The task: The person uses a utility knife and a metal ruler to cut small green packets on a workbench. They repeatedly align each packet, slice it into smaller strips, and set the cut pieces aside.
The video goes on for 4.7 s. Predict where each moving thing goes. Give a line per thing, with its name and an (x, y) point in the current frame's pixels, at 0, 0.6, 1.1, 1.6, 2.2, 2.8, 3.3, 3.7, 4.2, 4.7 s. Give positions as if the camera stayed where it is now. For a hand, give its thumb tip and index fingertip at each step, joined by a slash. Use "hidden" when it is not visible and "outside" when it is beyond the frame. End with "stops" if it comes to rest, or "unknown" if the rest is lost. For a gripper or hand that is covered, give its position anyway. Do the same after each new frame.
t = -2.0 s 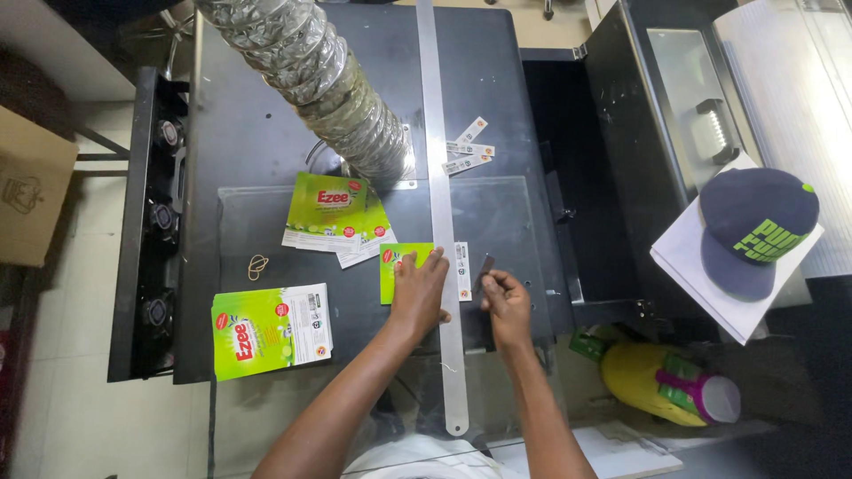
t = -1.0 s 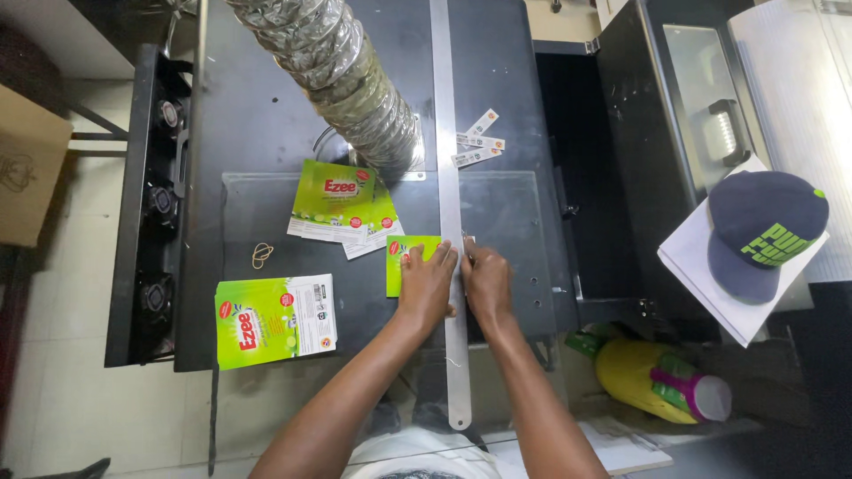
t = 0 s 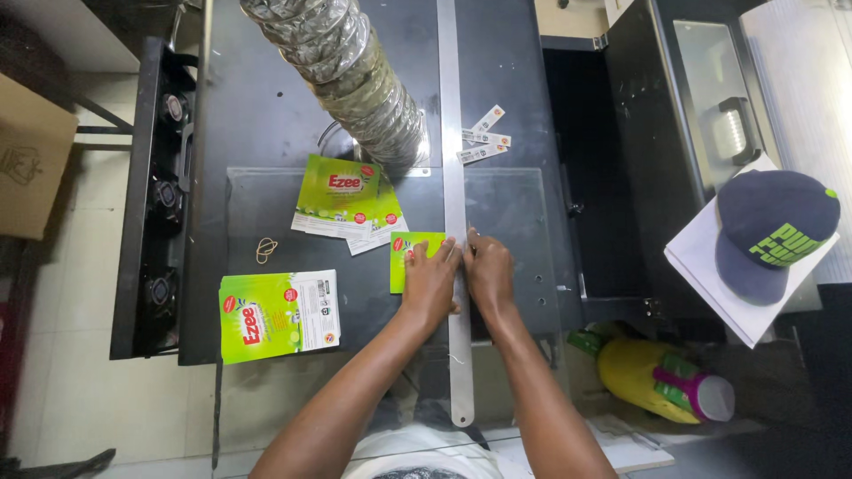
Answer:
utility knife blade: (470, 238) (470, 263) (474, 314) (487, 255) (473, 306) (474, 306) (452, 289) (472, 248) (487, 259) (487, 259)
bunch of green Ezee packets: (342, 201) (342, 201) (342, 201) (342, 201) (342, 201) (342, 201) (343, 204) (368, 220) (372, 210) (376, 219)
green Ezee packet: (425, 262) (426, 260) (425, 261) (425, 263) (422, 270) (377, 253) (390, 257) (390, 257) hidden hidden
white printed packet strip: hidden hidden (474, 262) (489, 233) (497, 220) stops
left hand: (456, 311)/(457, 249) (456, 309)/(458, 249) (455, 311)/(457, 244) (454, 310)/(456, 248) (448, 316)/(450, 259) (361, 259)/(378, 259) (350, 237)/(311, 195) (373, 260)/(338, 221) (391, 278)/(360, 228) (371, 193)/(352, 168)
right hand: (467, 240)/(466, 233) (468, 275)/(465, 267) (470, 328)/(467, 312) (492, 264)/(493, 260) (480, 315)/(480, 317) (478, 315)/(477, 317) (450, 296)/(444, 294) (467, 260)/(472, 252) (391, 250)/(392, 201) (386, 279)/(387, 231)

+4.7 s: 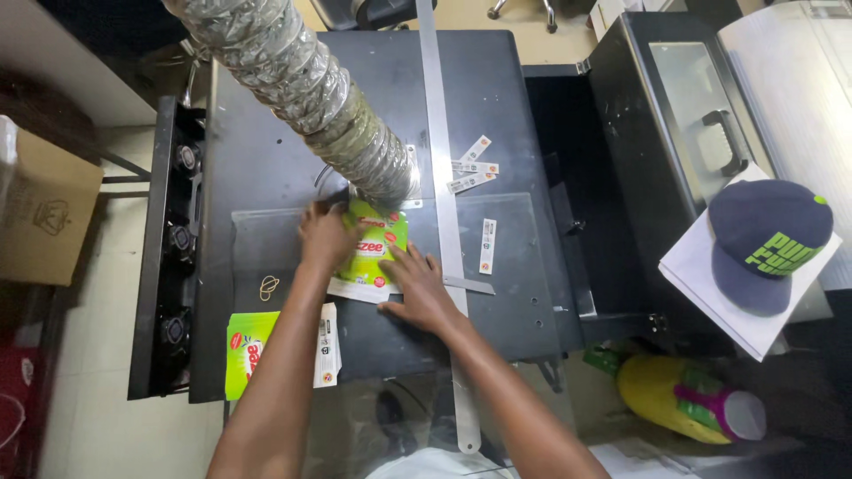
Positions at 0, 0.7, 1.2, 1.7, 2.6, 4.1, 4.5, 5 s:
utility knife blade: (470, 285) (470, 285) (470, 285) (470, 285) (470, 285) (458, 290) (520, 299) (515, 303)
bunch of green Ezee packets: (369, 253) (367, 232) (374, 243) (383, 242) (377, 251) stops
green Ezee packet: (277, 350) (277, 350) (277, 350) (277, 350) (277, 350) (280, 352) (340, 362) (428, 303)
left hand: (364, 228)/(345, 205) (350, 229)/(337, 213) (347, 255)/(354, 220) (367, 251)/(370, 236) (381, 216)/(375, 214) (288, 399)/(288, 359) (349, 396)/(364, 378) (439, 342)/(450, 333)
right hand: (381, 310)/(380, 264) (404, 263)/(436, 223) (395, 249)/(399, 226) (401, 248)/(394, 236) (413, 298)/(412, 285) (469, 298)/(478, 293) (505, 295)/(514, 290) (501, 297)/(505, 296)

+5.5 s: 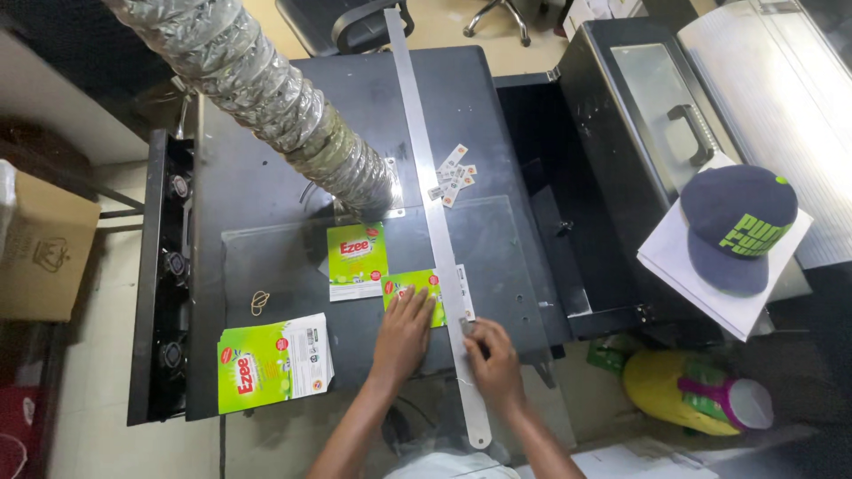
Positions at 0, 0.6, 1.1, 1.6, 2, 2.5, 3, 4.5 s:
utility knife blade: (467, 329) (455, 355) (453, 344) (455, 351) (454, 351) (455, 353) (454, 353) (481, 320)
left hand: (427, 320)/(435, 299) (442, 308)/(437, 278) (443, 308)/(438, 279) (442, 308)/(438, 279) (444, 308)/(440, 279) (444, 309)/(440, 277) (443, 309)/(439, 277) (456, 333)/(440, 278)
right hand: (468, 341)/(469, 341) (451, 362)/(450, 351) (456, 357)/(455, 343) (453, 360)/(457, 362) (454, 358)/(457, 361) (453, 360)/(451, 343) (452, 359)/(452, 338) (484, 336)/(481, 344)

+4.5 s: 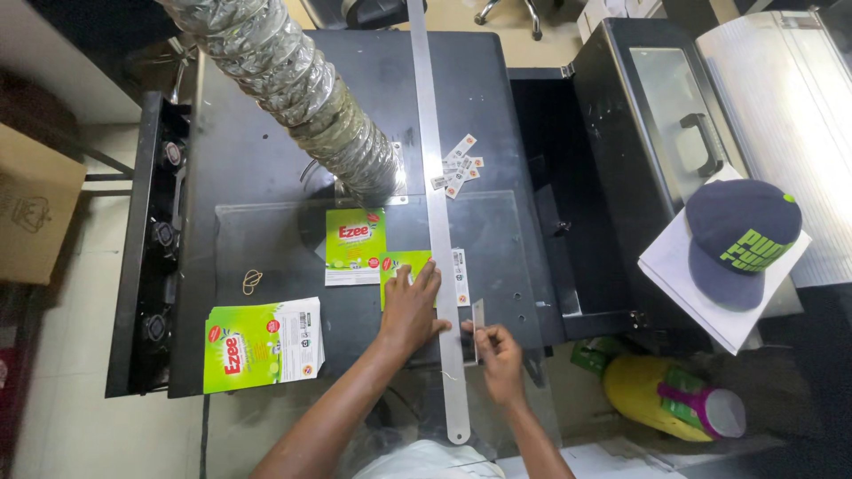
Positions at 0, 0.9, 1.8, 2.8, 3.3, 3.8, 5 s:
utility knife blade: (478, 317) (455, 254) (458, 301) (484, 295) (445, 323) stops
green Ezee packet: (419, 279) (415, 278) (414, 279) (408, 283) (380, 283) (347, 231) (346, 231)
green Ezee packet: (262, 345) (262, 345) (262, 345) (262, 345) (262, 345) (262, 345) (394, 320)
white printed packet strip: hidden hidden (457, 274) (485, 253) stops
left hand: (449, 327)/(438, 270) (449, 333)/(442, 269) (448, 331)/(440, 268) (450, 338)/(436, 272) (391, 321)/(392, 283) (357, 263)/(353, 240) (399, 346)/(401, 351)
right hand: (478, 333)/(474, 340) (453, 260)/(453, 249) (454, 316)/(452, 302) (477, 297)/(473, 297) (452, 337)/(450, 335) stops

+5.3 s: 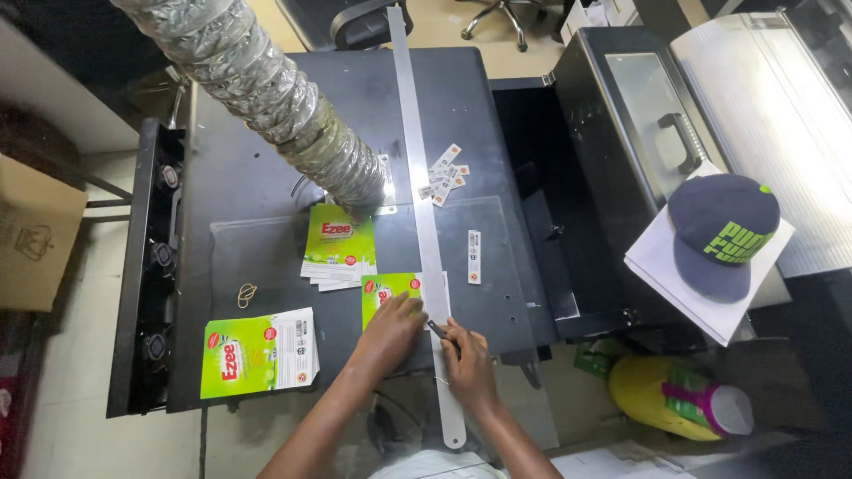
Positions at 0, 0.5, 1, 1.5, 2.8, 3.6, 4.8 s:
utility knife blade: (437, 330) (431, 342) (430, 342) (434, 340) (436, 337) (437, 341) (464, 302)
green Ezee packet: (403, 302) (409, 292) stops
left hand: (420, 326)/(422, 320) (425, 311)/(426, 284) (425, 311)/(428, 281) (423, 309)/(428, 279) (433, 314)/(428, 283) (432, 314)/(429, 282) (439, 329)/(433, 271)
right hand: (445, 342)/(443, 343) (441, 351)/(439, 352) (438, 351)/(438, 352) (439, 347)/(438, 348) (442, 346)/(440, 345) (442, 347)/(438, 343) (457, 301)/(460, 289)

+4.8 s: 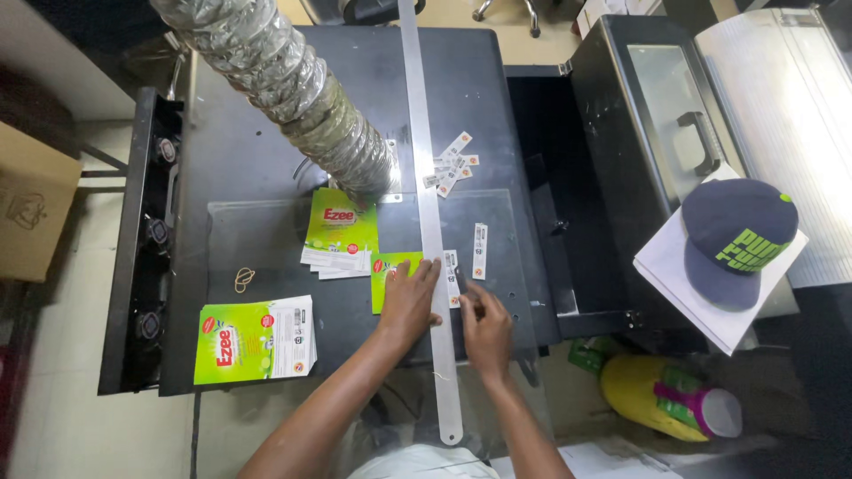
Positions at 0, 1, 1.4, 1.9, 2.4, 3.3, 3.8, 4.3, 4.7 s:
utility knife blade: (469, 298) (450, 279) (455, 324) (453, 280) (469, 284) (442, 330) stops
green Ezee packet: (411, 282) (410, 280) (409, 280) (407, 280) (405, 281) (328, 226) stops
green Ezee packet: (254, 339) (254, 339) (254, 339) (254, 339) (254, 339) (254, 339) (257, 341) (368, 331) (405, 290)
white printed packet strip: hidden (452, 273) (452, 273) (451, 274) (466, 261) stops
left hand: (440, 323)/(437, 264) (440, 321)/(438, 264) (444, 321)/(440, 258) (440, 321)/(437, 263) (439, 319)/(436, 261) (356, 275)/(359, 251) (268, 386)/(273, 356) (386, 368)/(396, 360) (415, 331)/(427, 314)
right hand: (462, 297)/(466, 285) (448, 297)/(447, 278) (458, 352)/(453, 321) (459, 277)/(457, 278) (473, 295)/(472, 297) (446, 343)/(443, 338) stops

